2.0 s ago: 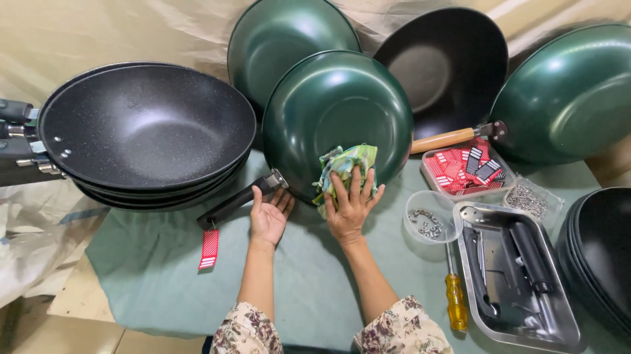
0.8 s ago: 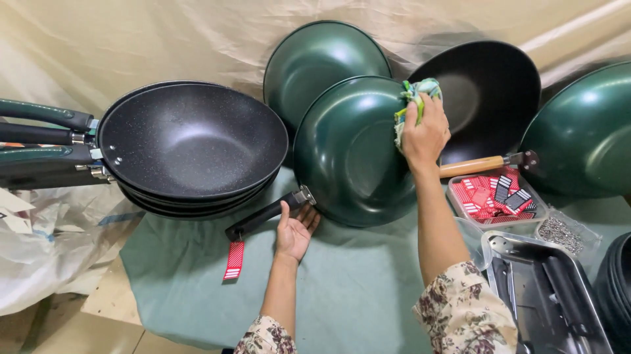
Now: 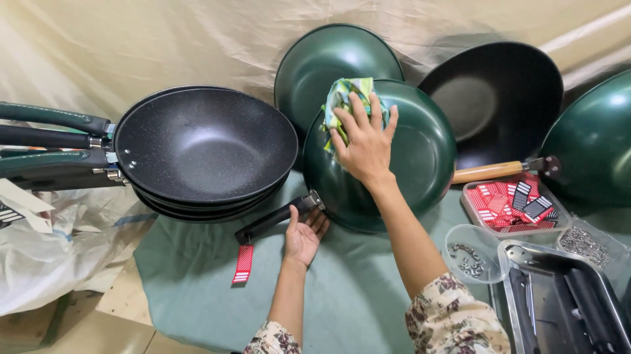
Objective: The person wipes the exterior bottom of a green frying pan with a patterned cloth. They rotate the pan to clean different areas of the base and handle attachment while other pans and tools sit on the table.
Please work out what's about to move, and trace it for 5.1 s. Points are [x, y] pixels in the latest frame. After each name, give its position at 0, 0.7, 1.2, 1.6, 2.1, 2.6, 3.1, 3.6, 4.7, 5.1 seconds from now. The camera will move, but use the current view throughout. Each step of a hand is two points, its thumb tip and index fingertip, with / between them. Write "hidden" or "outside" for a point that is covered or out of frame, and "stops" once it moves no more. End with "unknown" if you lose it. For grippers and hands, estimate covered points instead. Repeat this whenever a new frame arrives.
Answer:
green patterned cloth: [349, 106] [319, 166] [367, 150] [420, 162] [424, 185] [408, 192] [388, 194] [363, 198] [432, 199] [380, 192]
right hand: [331, 128]/[337, 111] [311, 195]/[304, 178] [347, 175]/[355, 152] [400, 176]/[414, 157] [404, 199]/[423, 183] [387, 213]/[400, 192] [368, 218]/[374, 197] [345, 222]/[347, 206] [418, 209]/[440, 195] [361, 216]/[365, 196]

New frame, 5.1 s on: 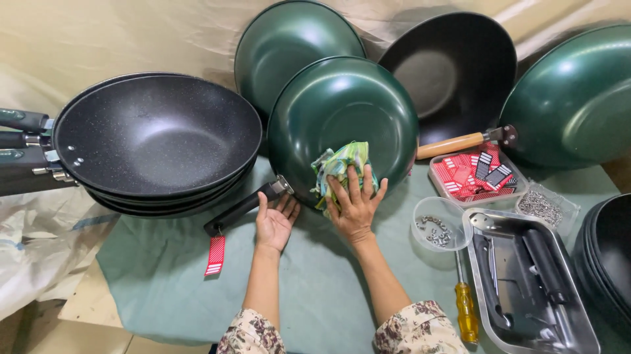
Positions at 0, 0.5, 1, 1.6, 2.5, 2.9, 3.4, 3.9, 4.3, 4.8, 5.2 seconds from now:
green patterned cloth: [343, 170] [356, 161] [388, 160] [385, 159] [406, 175] [368, 159] [403, 170] [330, 166] [355, 161] [375, 157] [323, 168]
right hand: [326, 195]/[329, 176] [336, 184]/[346, 163] [370, 174]/[385, 156] [368, 173]/[381, 155] [405, 178]/[422, 171] [346, 178]/[359, 159] [395, 175]/[416, 166] [317, 192]/[317, 175] [333, 186]/[342, 165] [353, 176]/[365, 156] [309, 198]/[308, 179]

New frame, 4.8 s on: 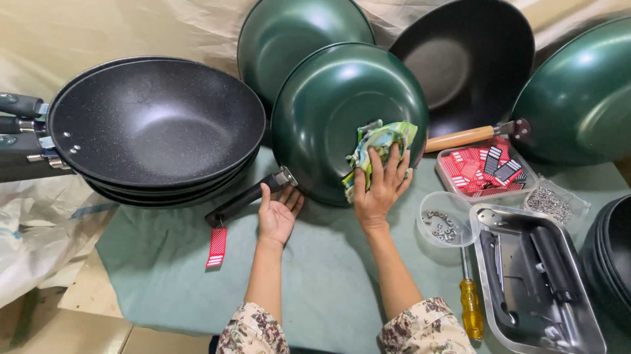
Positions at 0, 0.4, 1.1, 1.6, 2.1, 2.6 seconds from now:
green patterned cloth: [381, 149] [327, 160] [335, 155] [302, 145] [306, 170] [286, 148]
right hand: [357, 169]/[371, 148] [312, 191]/[310, 171] [318, 185]/[321, 164] [291, 176]/[283, 158] [293, 199]/[288, 183] [276, 181]/[270, 167]

